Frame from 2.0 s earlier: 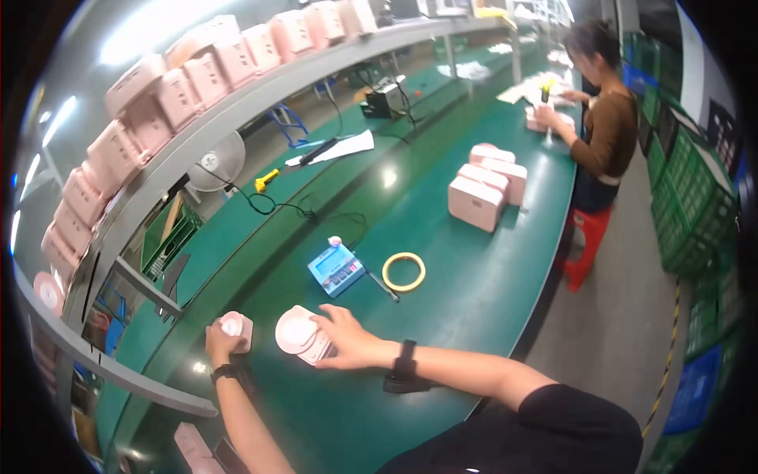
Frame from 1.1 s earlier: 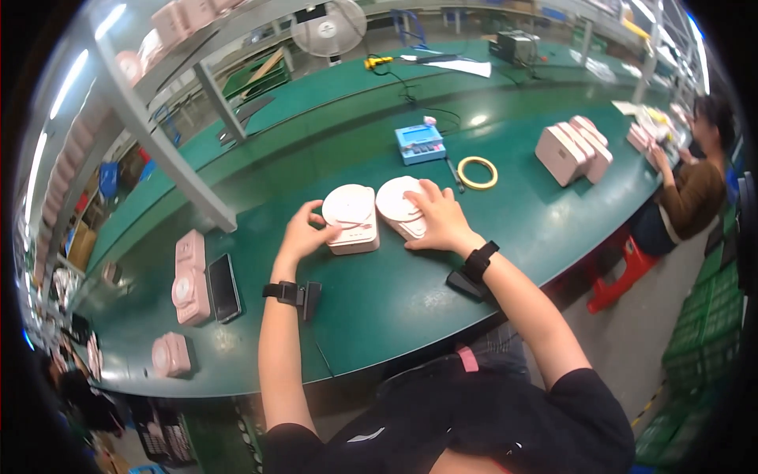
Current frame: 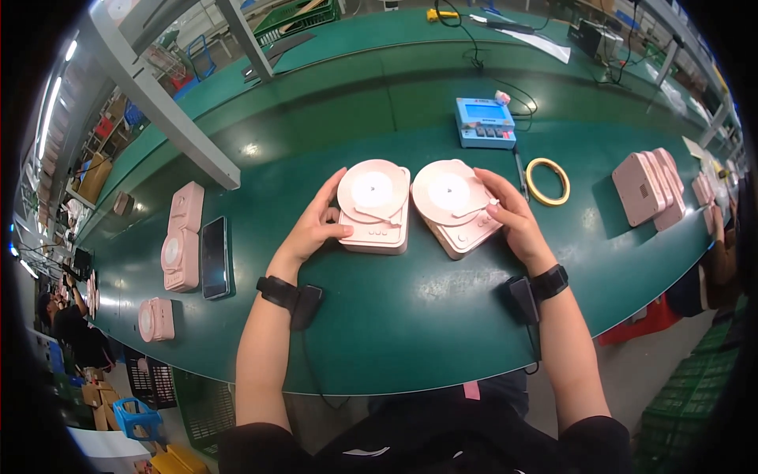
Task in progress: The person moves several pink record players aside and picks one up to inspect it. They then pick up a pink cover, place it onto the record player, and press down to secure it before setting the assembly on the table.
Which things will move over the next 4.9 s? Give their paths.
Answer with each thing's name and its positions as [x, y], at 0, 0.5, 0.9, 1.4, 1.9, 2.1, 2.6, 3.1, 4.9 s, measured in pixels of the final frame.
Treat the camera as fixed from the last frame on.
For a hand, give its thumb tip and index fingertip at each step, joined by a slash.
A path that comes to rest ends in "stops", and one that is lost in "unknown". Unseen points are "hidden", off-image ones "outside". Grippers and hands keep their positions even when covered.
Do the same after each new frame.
pink record player: [374, 206] [374, 205] [372, 204] [372, 207] [371, 215] [378, 221] [358, 214] stops
left hand: [351, 230]/[345, 172] [351, 229]/[345, 172] [352, 229]/[343, 170] [348, 229]/[342, 174] [341, 230]/[342, 177] [346, 221]/[353, 184] [324, 202]/[329, 191] stops
right hand: [489, 210]/[477, 172] [489, 217]/[472, 182] [487, 219]/[471, 183] [487, 228]/[473, 179] [481, 228]/[466, 178] [483, 222]/[471, 182] [462, 215]/[449, 178] [464, 214]/[447, 178] [460, 215]/[442, 183]

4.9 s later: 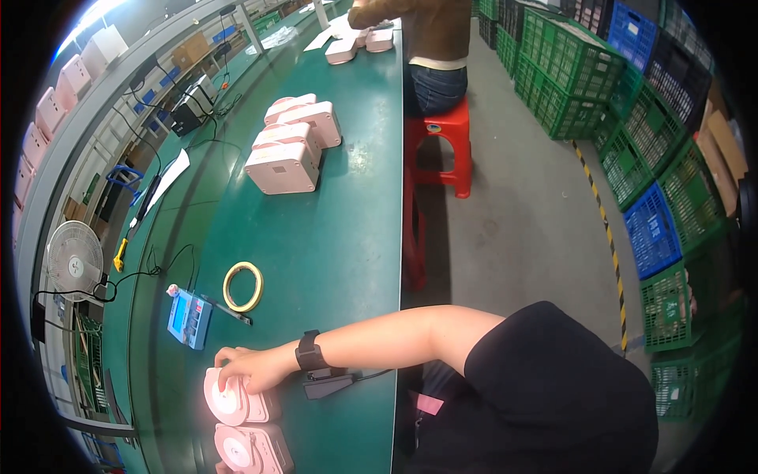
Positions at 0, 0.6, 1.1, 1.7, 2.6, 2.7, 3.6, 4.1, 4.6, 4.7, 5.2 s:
pink record player: [239, 396] [240, 396] [240, 395] [239, 395] [240, 396] [241, 395] [223, 396] [216, 423] [215, 411] [214, 410] [231, 404]
right hand: [256, 388]/[226, 392] [255, 390]/[226, 394] [255, 388]/[227, 395] [254, 389]/[228, 395] [254, 389]/[226, 388] [253, 388]/[224, 386] [269, 419]/[266, 414] [286, 413]/[270, 411] [283, 403]/[269, 401] [286, 417]/[276, 411] [281, 423]/[269, 418]

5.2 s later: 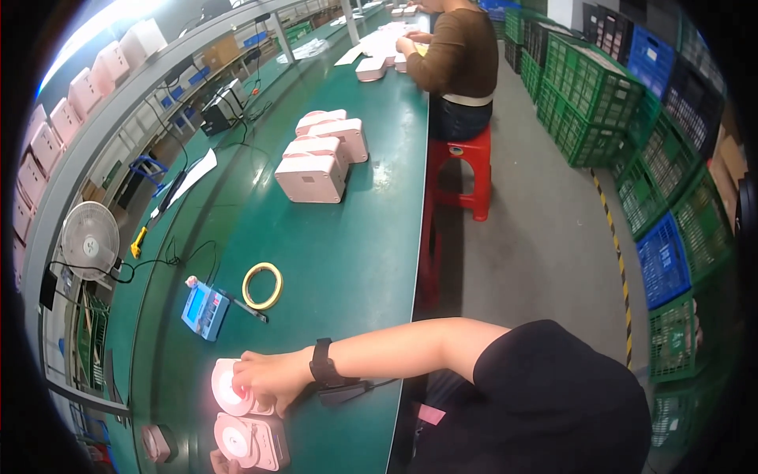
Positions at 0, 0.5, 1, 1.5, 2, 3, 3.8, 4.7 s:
pink record player: [243, 386] [242, 385] [236, 381] [218, 343] [261, 245] [301, 183] [285, 196] [285, 196]
pink record player: [250, 441] [249, 438] [251, 439] [251, 438] [252, 438] [261, 428] [268, 403] [273, 401]
pink record player: [155, 443] [155, 443] [155, 443] [155, 443] [155, 443] [155, 443] [155, 443] [156, 324]
left hand: [234, 459]/[224, 450] [234, 458]/[222, 446] [235, 456]/[225, 445] [233, 458]/[224, 448] [234, 460]/[224, 447] [239, 445]/[238, 444] [254, 437]/[257, 427] [173, 342]/[148, 304]
right hand: [284, 414]/[274, 407] [281, 417]/[274, 411] [263, 416]/[259, 407] [228, 351]/[224, 343] [258, 247]/[260, 238] [303, 192]/[308, 160] [289, 410]/[244, 377] [302, 384]/[257, 369]

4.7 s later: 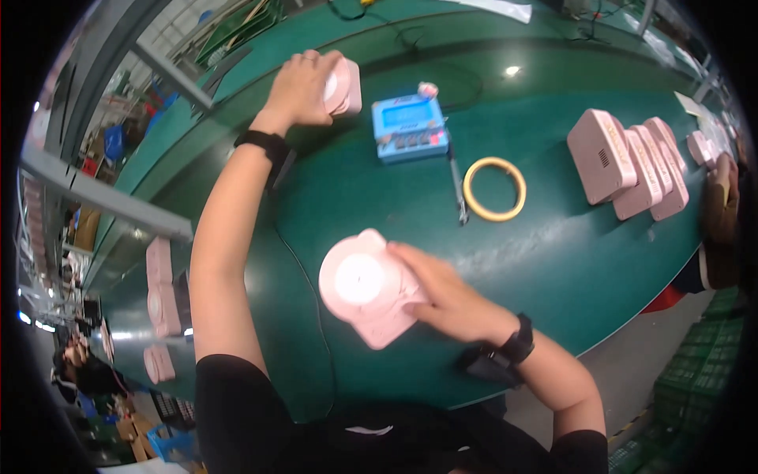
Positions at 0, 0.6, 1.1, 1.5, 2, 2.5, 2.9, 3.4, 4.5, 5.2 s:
pink record player: [370, 288] [372, 296] [368, 296] [355, 308] [359, 297] [365, 294] [366, 296] [386, 278] [448, 223] [436, 229]
pink record player: [336, 88] [284, 259] [283, 262] [277, 268] [274, 266] [273, 263] [270, 270] [271, 272] [295, 288] [291, 292]
left hand: [326, 109]/[339, 54] [275, 256]/[261, 227] [274, 270]/[259, 225] [281, 275]/[260, 227] [279, 271]/[257, 222] [280, 276]/[254, 220] [279, 279]/[254, 223] [287, 271]/[257, 215] [279, 257]/[285, 232] [276, 267]/[278, 244]
right hand: [413, 306]/[394, 247] [412, 299]/[391, 236] [407, 301]/[388, 239] [400, 331]/[380, 314] [392, 334]/[386, 322] [397, 335]/[394, 327] [395, 331]/[400, 317] [425, 305]/[432, 292] [507, 231]/[492, 229] [496, 229]/[485, 214]

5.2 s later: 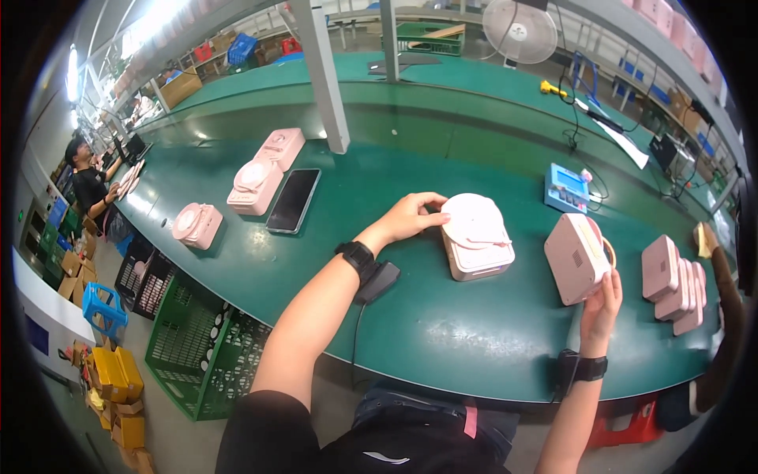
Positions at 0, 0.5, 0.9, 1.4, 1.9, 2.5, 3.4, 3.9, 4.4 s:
pink record player: [577, 258] [583, 266] [617, 262] [646, 269] [656, 271] [659, 274] [667, 275] stops
pink record player: [476, 236] [479, 237] [472, 233] [479, 240] [488, 239] [492, 240] [486, 252] stops
left hand: [449, 217]/[449, 205] [449, 214]/[450, 204] [442, 206]/[445, 199] [452, 216]/[452, 207] [459, 218]/[459, 206] [468, 247]/[474, 207] [453, 223]/[461, 215] stops
right hand: [609, 275]/[604, 265] [579, 283]/[606, 263] [612, 274]/[637, 262] [646, 277]/[664, 272] [660, 279]/[675, 273] [663, 255]/[678, 241] [507, 268]/[508, 235] stops

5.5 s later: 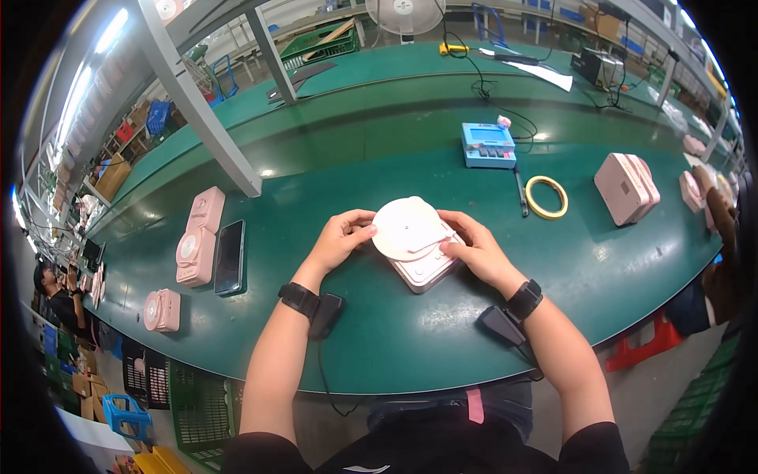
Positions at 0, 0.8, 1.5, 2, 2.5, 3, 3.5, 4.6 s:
right hand: [442, 247]/[436, 215] [443, 244]/[436, 213] [441, 244]/[435, 214] [447, 248]/[434, 207] [446, 253]/[428, 216] [441, 257]/[425, 222] [436, 277]/[425, 264] [435, 285]/[434, 272]

